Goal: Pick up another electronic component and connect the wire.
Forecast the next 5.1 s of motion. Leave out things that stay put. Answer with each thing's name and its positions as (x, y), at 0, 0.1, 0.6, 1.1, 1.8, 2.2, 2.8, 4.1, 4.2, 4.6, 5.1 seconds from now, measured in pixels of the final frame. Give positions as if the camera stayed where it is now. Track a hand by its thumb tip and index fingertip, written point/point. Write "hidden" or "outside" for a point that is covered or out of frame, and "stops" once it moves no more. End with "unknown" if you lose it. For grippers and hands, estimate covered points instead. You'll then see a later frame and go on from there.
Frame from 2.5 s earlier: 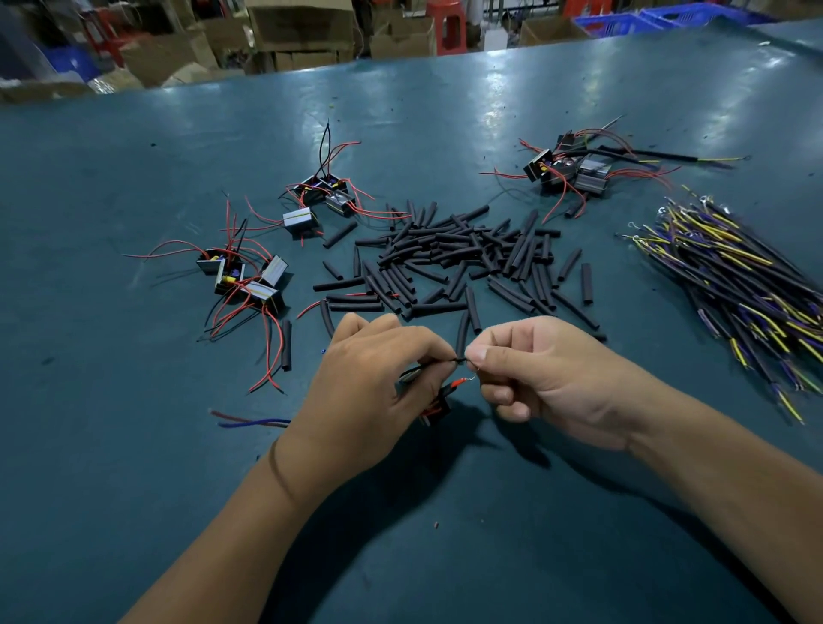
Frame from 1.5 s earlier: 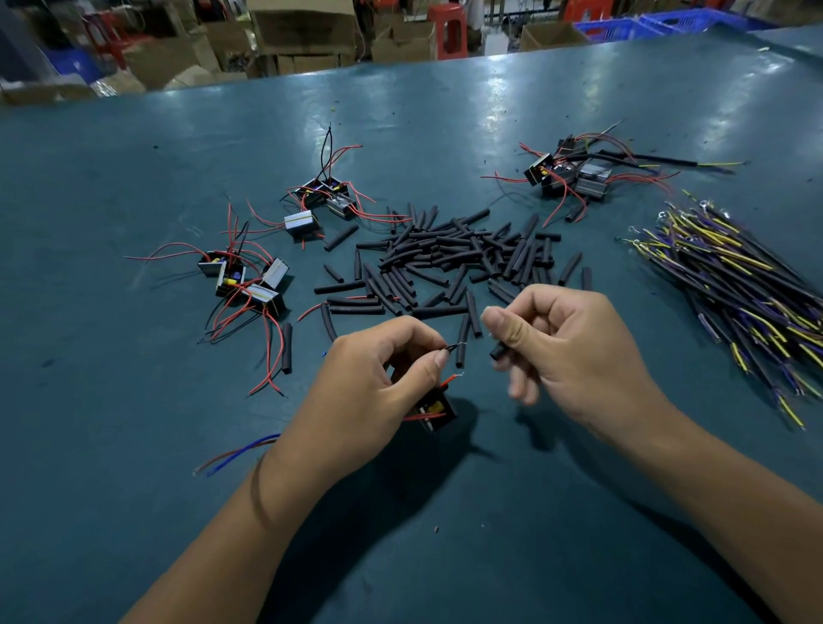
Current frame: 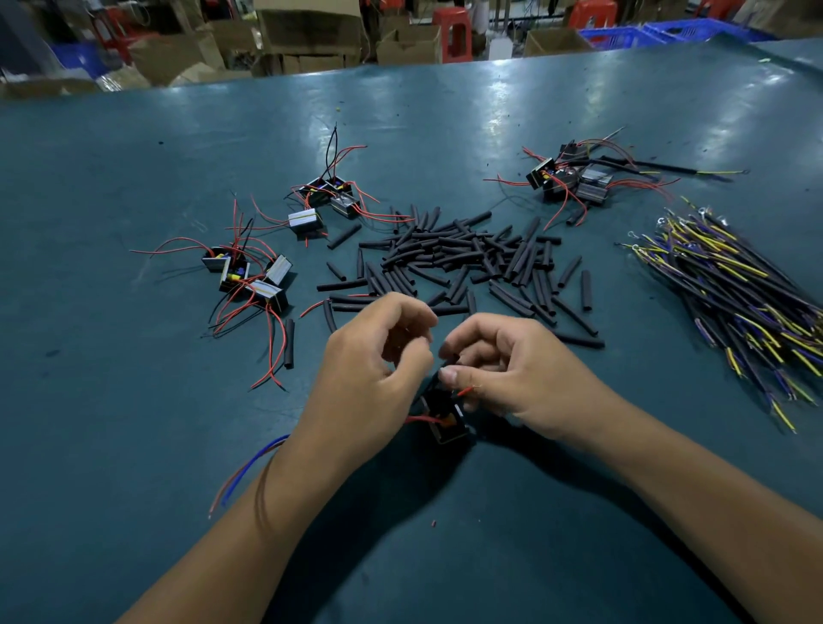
black electronic component with red and blue wires: (446, 421) (447, 416) (451, 430) (438, 431) (436, 397) (433, 388) (320, 415) (323, 413) (454, 408) (328, 410) (444, 394)
black heat-shrink tube: (447, 368) (453, 358) (453, 375) (450, 381) (443, 347) (441, 342) hidden hidden hidden hidden hidden
black cable with yellow and blue wire ends: hidden hidden hidden hidden hidden hidden (536, 278) (519, 313) (515, 317) (494, 340) (499, 341)
left hand: (419, 340)/(437, 330) (443, 351)/(445, 348) (466, 386)/(453, 374) (455, 383)/(453, 385) (446, 352)/(439, 349) (428, 333)/(433, 331) (485, 348)/(486, 359) (459, 331)/(494, 334) (456, 329)/(487, 337) (479, 351)/(496, 382) (465, 331)/(459, 328)
right hand: (441, 374)/(445, 362) (448, 367)/(454, 357) (459, 376)/(465, 371) (465, 374)/(476, 379) (655, 279)/(693, 257) (702, 287)/(713, 277) (533, 269)/(533, 281) (512, 323)/(510, 323) (509, 325)/(510, 327) (492, 339)/(466, 339) (481, 352)/(483, 357)

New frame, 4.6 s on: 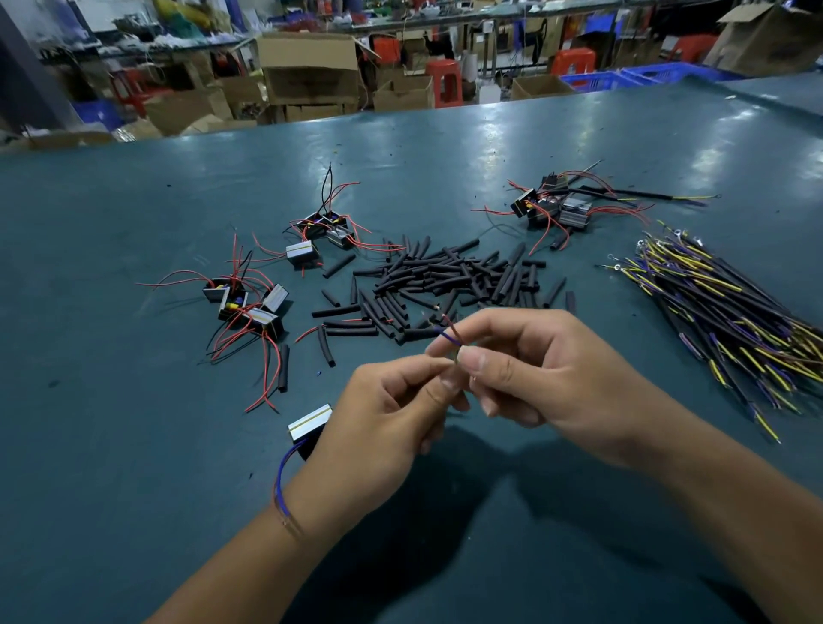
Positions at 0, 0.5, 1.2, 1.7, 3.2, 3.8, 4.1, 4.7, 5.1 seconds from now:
black electronic component with red and blue wires: (311, 427) (421, 409) stops
black cable with yellow and blue wire ends: (468, 356) (473, 356) (484, 361) (493, 382) (497, 379) (493, 370) (496, 351) (503, 350) (521, 366)
left hand: (455, 368)/(474, 397) (439, 347)/(435, 346) (428, 348)/(427, 364) (450, 370)/(443, 374) (439, 363)/(437, 377) (433, 355)/(431, 372) (436, 356)/(431, 371) (441, 359)/(441, 369) (444, 379)/(428, 362)
right hand: (464, 354)/(441, 356) (458, 368)/(461, 374) (475, 356)/(490, 377) (470, 387)/(480, 403) (474, 387)/(482, 371) (477, 382)/(479, 364) (484, 353)/(487, 327) (482, 359)/(453, 351) (474, 355)/(486, 369)

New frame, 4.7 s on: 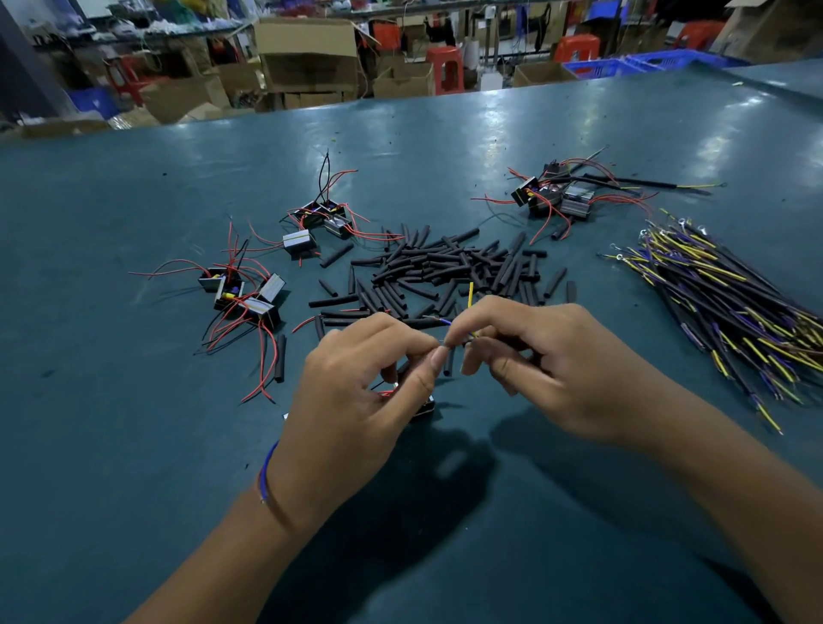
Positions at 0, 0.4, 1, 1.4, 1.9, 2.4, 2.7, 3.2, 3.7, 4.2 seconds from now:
black cable with yellow and blue wire ends: (502, 340) (520, 356) (501, 403) (495, 405) (493, 406) (492, 404) (492, 404) (474, 371) (473, 375) (468, 381)
left hand: (438, 348)/(438, 359) (441, 369)/(425, 352) (428, 358)/(433, 363) (426, 359)/(420, 365) (427, 360)/(412, 357) (433, 364)/(415, 352) (433, 361)/(415, 349) (426, 354)/(426, 358) (421, 350)/(412, 363) (404, 366)/(404, 376)
right hand: (480, 349)/(450, 341) (472, 345)/(485, 360) (444, 354)/(438, 363) (434, 354)/(433, 363) (431, 355)/(426, 359) (433, 356)/(432, 365) (431, 354)/(429, 359) (426, 357)/(425, 371) (426, 364)/(426, 374) (424, 372)/(424, 380)

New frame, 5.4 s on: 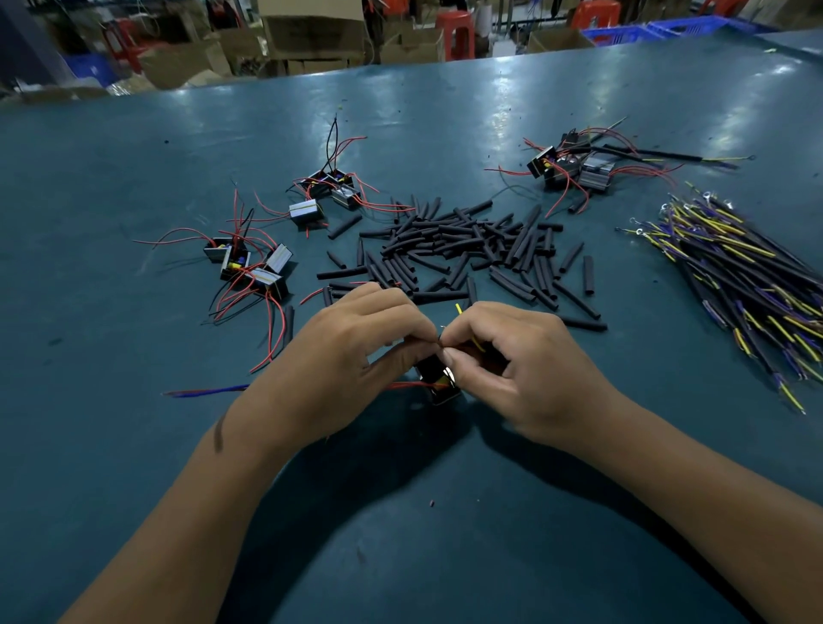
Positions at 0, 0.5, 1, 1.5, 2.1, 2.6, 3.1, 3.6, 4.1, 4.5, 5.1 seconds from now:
black electronic component with red and blue wires: (440, 383) (439, 388) (442, 388) (439, 396) stops
left hand: (431, 337)/(429, 341) (423, 350)/(423, 364) (437, 348)/(434, 340) (437, 332)/(436, 333) (419, 333)/(428, 331) (427, 347)/(427, 348) (430, 350)/(433, 365) (418, 361)/(429, 364) (429, 344)/(419, 346) (434, 350)/(415, 351) (416, 358)/(429, 355)

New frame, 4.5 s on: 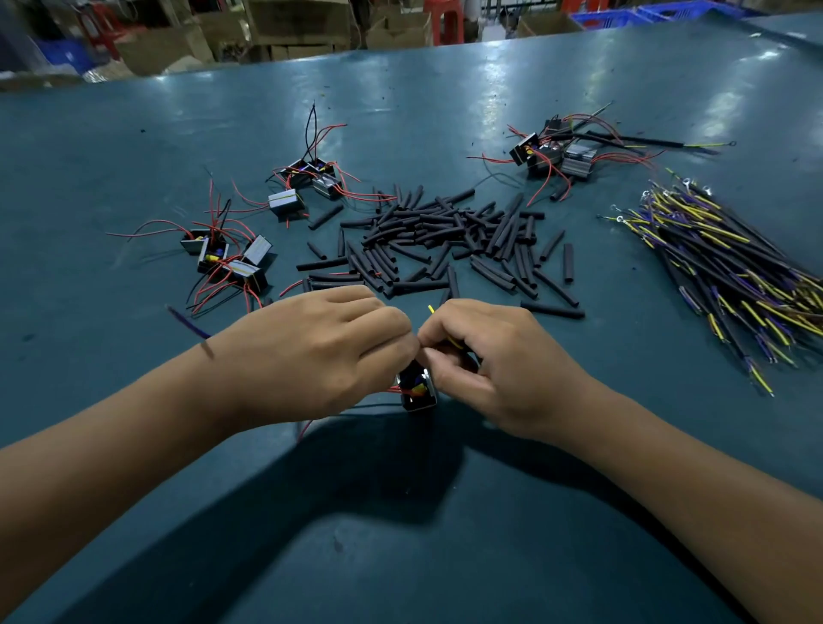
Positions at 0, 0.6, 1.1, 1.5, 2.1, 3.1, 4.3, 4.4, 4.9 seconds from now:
black cable with yellow and blue wire ends: (468, 359) (461, 362) (476, 329) (481, 351) (495, 401) (480, 398) (463, 341) (460, 346) (449, 355)
left hand: (405, 340)/(389, 342) (390, 348)/(402, 345) (413, 347)/(417, 337) (409, 340)/(406, 343) (408, 332)/(408, 344) (405, 331)/(413, 344) (400, 321)/(403, 320) (404, 322)/(399, 325) (396, 335)/(392, 363)
right hand: (428, 344)/(428, 355) (423, 357)/(423, 356) (442, 324)/(425, 311) (431, 348)/(434, 357) (435, 335)/(429, 337) (413, 330)/(415, 334) (413, 332)/(416, 343) (412, 337)/(415, 346) (409, 353)/(414, 355)

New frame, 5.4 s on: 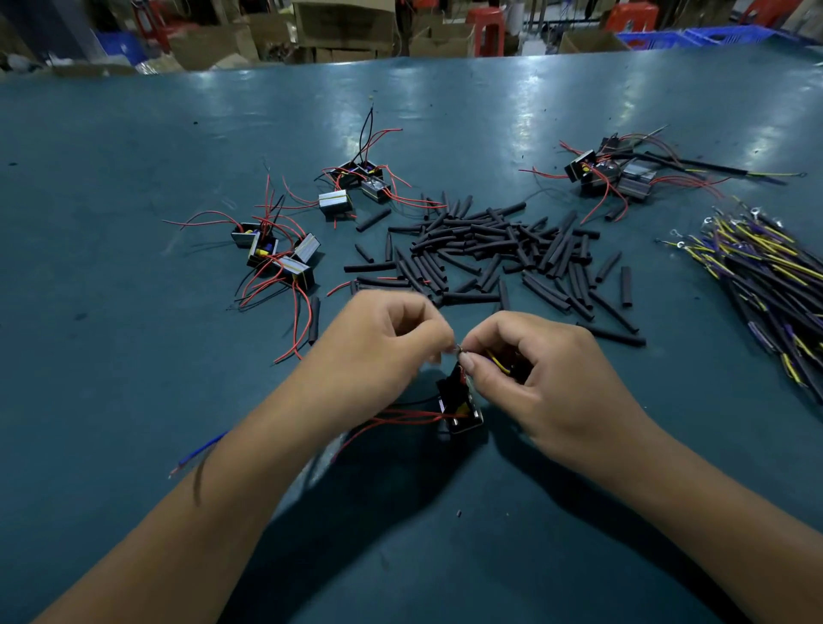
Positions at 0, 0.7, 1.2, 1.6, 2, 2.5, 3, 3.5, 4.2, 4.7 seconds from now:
left hand: (445, 337)/(454, 356) (460, 346)/(451, 347) (449, 349)/(438, 364) (446, 353)/(448, 337) (451, 337)/(449, 340) (450, 362)/(449, 374) (460, 344)/(456, 343) (464, 338)/(452, 354) (473, 346)/(460, 352) (461, 349)/(450, 376)

